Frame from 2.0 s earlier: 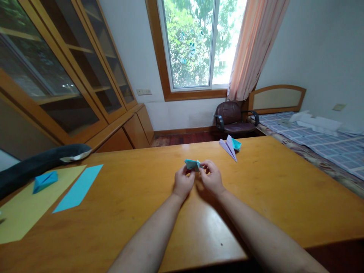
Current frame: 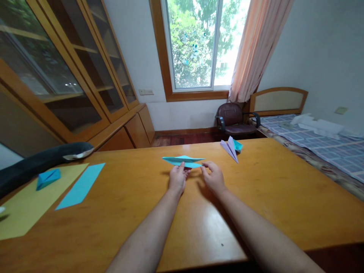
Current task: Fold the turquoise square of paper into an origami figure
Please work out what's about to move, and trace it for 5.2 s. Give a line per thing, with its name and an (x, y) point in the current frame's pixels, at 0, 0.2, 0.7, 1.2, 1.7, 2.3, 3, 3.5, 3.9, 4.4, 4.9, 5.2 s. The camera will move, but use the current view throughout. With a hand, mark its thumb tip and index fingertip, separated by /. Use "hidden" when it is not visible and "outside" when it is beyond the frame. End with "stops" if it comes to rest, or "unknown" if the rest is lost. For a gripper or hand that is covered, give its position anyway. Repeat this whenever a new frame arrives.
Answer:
folded turquoise origami paper: (184, 162) (186, 162) (188, 165) (183, 163) (193, 170) (195, 169) (196, 170) (197, 173) (194, 169) (192, 184) (193, 188) (193, 182)
left hand: (186, 162)/(186, 164) (188, 163)/(188, 165) (195, 167)/(192, 165) (189, 164)/(186, 164) (202, 173)/(199, 173) (200, 171)/(199, 169) (201, 172)/(199, 170) (200, 171)/(199, 170) (195, 168)/(190, 162) (189, 182)/(190, 173) (190, 188)/(190, 189) (186, 182)/(187, 183)
right hand: (202, 167)/(199, 165) (201, 166)/(201, 171) (197, 170)/(199, 176) (208, 164)/(208, 169) (199, 172)/(199, 173) (198, 170)/(200, 171) (197, 170)/(197, 173) (196, 171)/(199, 174) (197, 171)/(198, 175) (199, 185)/(199, 187) (195, 189)/(195, 191) (202, 183)/(201, 184)

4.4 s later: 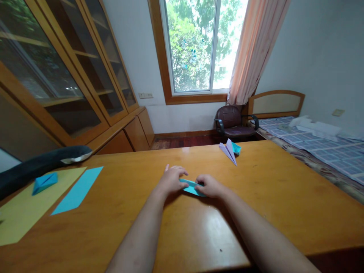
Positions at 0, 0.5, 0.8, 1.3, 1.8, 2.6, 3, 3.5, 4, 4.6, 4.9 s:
folded turquoise origami paper: (191, 187) (192, 191) (192, 185) (193, 182) (194, 181) (192, 181) (196, 176) stops
left hand: (188, 186)/(188, 176) (189, 191)/(189, 192) (185, 185)/(186, 186) (189, 183)/(188, 185) (191, 180)/(190, 182) (194, 178)/(192, 175) (198, 172)/(195, 171) (198, 172)/(195, 170) (198, 172)/(194, 169) (195, 176)/(195, 171) (193, 178)/(194, 169)
right hand: (198, 188)/(197, 191) (194, 193)/(193, 194) (201, 186)/(200, 188) (201, 179)/(201, 180) (202, 175)/(204, 172) (202, 169)/(203, 163) (196, 172)/(197, 175) (196, 173)/(195, 172) (198, 171)/(201, 175) (200, 175)/(199, 172) (201, 177)/(199, 170)

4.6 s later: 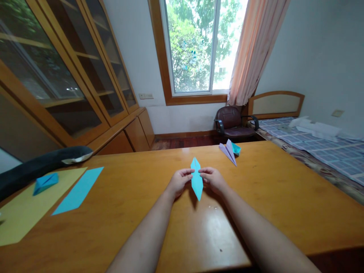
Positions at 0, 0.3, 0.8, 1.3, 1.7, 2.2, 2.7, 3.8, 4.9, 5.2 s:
left hand: (195, 176)/(195, 171) (193, 179)/(194, 170) (195, 179)/(195, 171) (199, 182)/(198, 177) (198, 185)/(197, 175) (197, 175)/(197, 176) (196, 170)/(197, 173) (196, 170)/(194, 168) (194, 170)/(193, 168) (199, 176)/(198, 173)

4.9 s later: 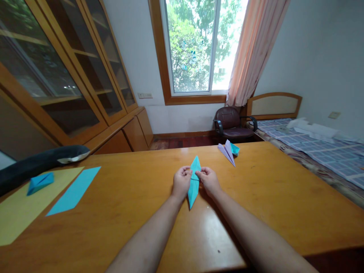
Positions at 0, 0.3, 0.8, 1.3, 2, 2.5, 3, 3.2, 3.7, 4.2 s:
folded turquoise origami paper: (194, 181) (197, 183) (197, 186) (197, 182) (198, 183) (197, 182) (197, 161) (196, 163) (194, 176) (194, 176)
left hand: (193, 170)/(191, 168) (197, 176)/(197, 173) (197, 183)/(198, 173) (197, 178)/(195, 169) (199, 178)/(197, 169) (198, 181)/(196, 169) (194, 173)/(193, 175) (198, 173)/(197, 170) (191, 169)/(187, 167) (192, 170)/(191, 169)

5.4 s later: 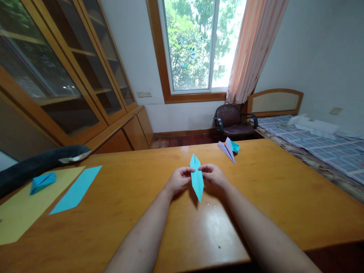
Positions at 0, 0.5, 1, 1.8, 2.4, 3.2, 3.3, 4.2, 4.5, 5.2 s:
folded turquoise origami paper: (197, 177) (197, 177) (196, 166) (195, 164) (194, 165) (190, 169) (190, 170) (192, 172) (192, 172) (191, 169)
left hand: (196, 178)/(195, 172) (197, 178)/(197, 172) (195, 172)/(196, 176) (195, 168)/(193, 170) (196, 169)/(193, 165) (192, 167)/(191, 168) (192, 167)/(191, 169) (191, 169)/(187, 168) (191, 168)/(187, 168) (189, 166)/(185, 167)

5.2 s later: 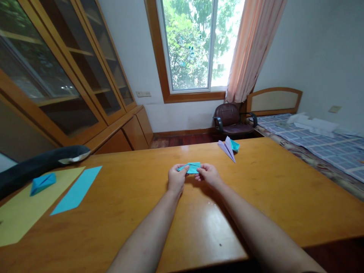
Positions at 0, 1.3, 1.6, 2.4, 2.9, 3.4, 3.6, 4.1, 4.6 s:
folded turquoise origami paper: (192, 168) (195, 175) (196, 175) (196, 174) (197, 177) (197, 176) stops
left hand: (189, 165)/(185, 166) (199, 174)/(196, 174) (197, 171)/(197, 172) (195, 169)/(197, 167) (196, 171)/(192, 169) (195, 181)/(195, 170) (194, 177)/(195, 170) (196, 176)/(196, 172) (195, 169)/(195, 173)

